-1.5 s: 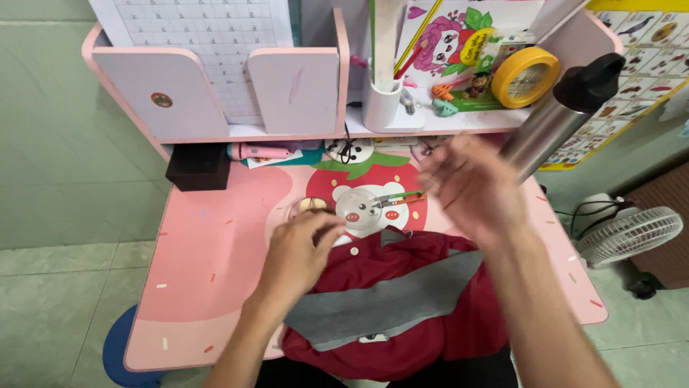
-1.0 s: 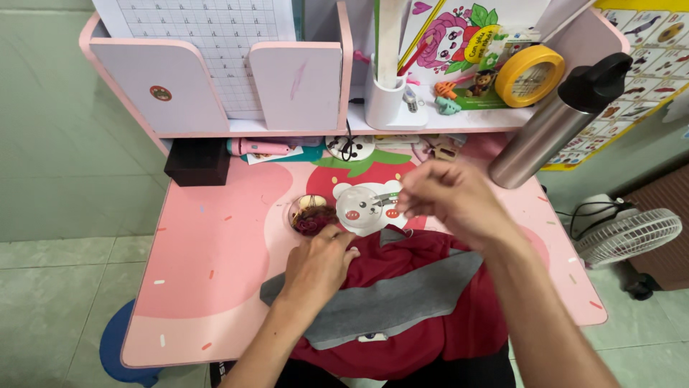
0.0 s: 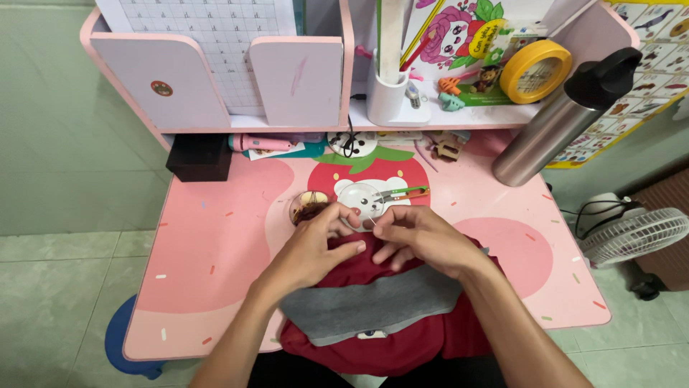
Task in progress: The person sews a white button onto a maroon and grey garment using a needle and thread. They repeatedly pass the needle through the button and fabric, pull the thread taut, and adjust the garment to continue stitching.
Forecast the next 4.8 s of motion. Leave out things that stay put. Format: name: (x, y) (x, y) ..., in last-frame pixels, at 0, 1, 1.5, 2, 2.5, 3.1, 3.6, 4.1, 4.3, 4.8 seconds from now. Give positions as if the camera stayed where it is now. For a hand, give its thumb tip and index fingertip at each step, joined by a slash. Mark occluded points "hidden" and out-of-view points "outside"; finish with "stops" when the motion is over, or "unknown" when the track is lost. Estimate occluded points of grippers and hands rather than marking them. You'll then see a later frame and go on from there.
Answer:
small white button: (362, 246) (358, 239) (354, 237) (360, 238) (358, 236) (358, 231) stops
sewing needle with thread: (372, 221) (371, 218) (463, 117) (377, 195) (384, 195) (387, 189) (390, 189) stops
left hand: (362, 248)/(356, 227) (359, 241)/(357, 240) (355, 239)/(350, 241) (359, 242)/(359, 236) (358, 241)/(354, 234) (357, 236)/(354, 232) stops
right hand: (381, 228)/(380, 237) (382, 213)/(380, 220) (484, 127)/(468, 126) (379, 210)/(371, 217) (368, 234)/(395, 216) stops

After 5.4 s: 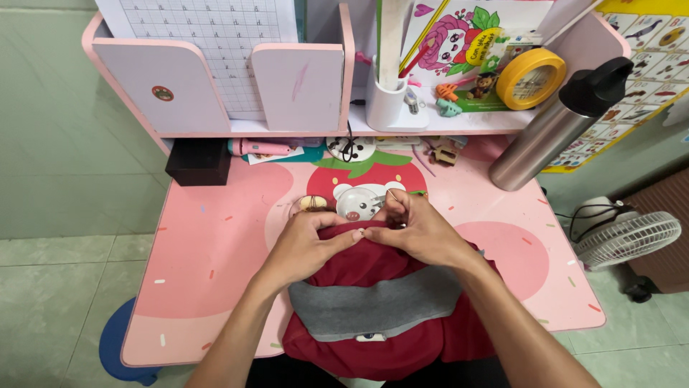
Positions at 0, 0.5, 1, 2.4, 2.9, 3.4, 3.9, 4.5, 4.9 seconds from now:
sewing needle with thread: (392, 194) (383, 219) (384, 196) (384, 196) (385, 196) (379, 199) (369, 219) (371, 226) (370, 227)
right hand: (369, 230)/(399, 218) (390, 219)/(392, 236) (369, 240)/(390, 220) (365, 237)/(392, 220) (367, 236)/(391, 222) (383, 200)/(384, 219) (376, 224)/(366, 219) (379, 231)/(370, 231) (377, 234)/(370, 233)

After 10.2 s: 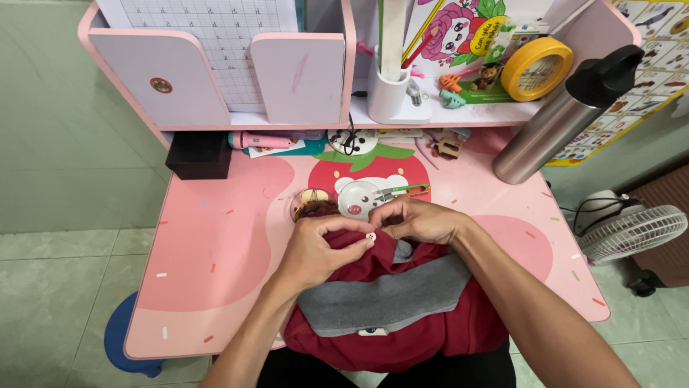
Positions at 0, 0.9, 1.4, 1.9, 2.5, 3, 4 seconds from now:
sewing needle with thread: (377, 228) (377, 228) (377, 228) (377, 229) (377, 230) (374, 228) (361, 230)
left hand: (368, 243)/(370, 230) (368, 243)/(370, 231) (369, 242)/(371, 229) (369, 246)/(369, 230) (370, 246)/(369, 233) (367, 244)/(369, 230) (358, 238)/(357, 223)
right hand: (380, 239)/(373, 238) (379, 238)/(376, 240) (380, 239)/(375, 239) (380, 241)/(374, 241) (377, 240)/(376, 242) (381, 239)/(367, 224) (367, 237)/(366, 226)

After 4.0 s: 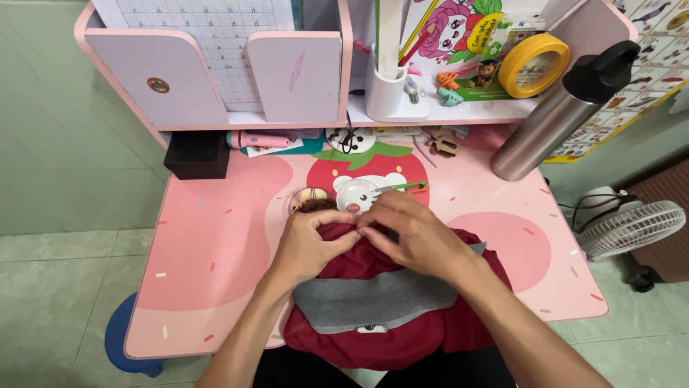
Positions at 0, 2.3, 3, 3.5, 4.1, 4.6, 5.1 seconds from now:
sewing needle with thread: (358, 226) hidden (648, 99) (595, 107) (391, 213) (377, 225) (368, 229)

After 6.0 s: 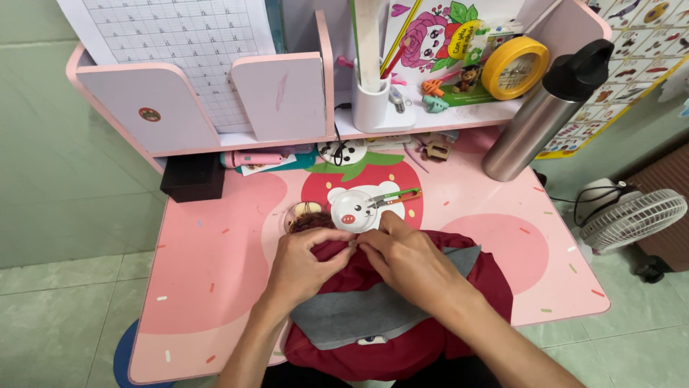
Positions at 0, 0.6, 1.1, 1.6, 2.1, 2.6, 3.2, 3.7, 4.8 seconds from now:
sewing needle with thread: (356, 242) (350, 246) (353, 247) (354, 248) (354, 250) (352, 243) (350, 236) (346, 228) (349, 171)
right hand: (365, 251)/(362, 238) (356, 250)/(361, 239) (362, 253)/(363, 243) (361, 257)/(364, 247) (362, 255)/(361, 244) (369, 215)/(369, 216) (353, 234)/(347, 239) (350, 229)/(346, 235) (354, 171)/(355, 176)

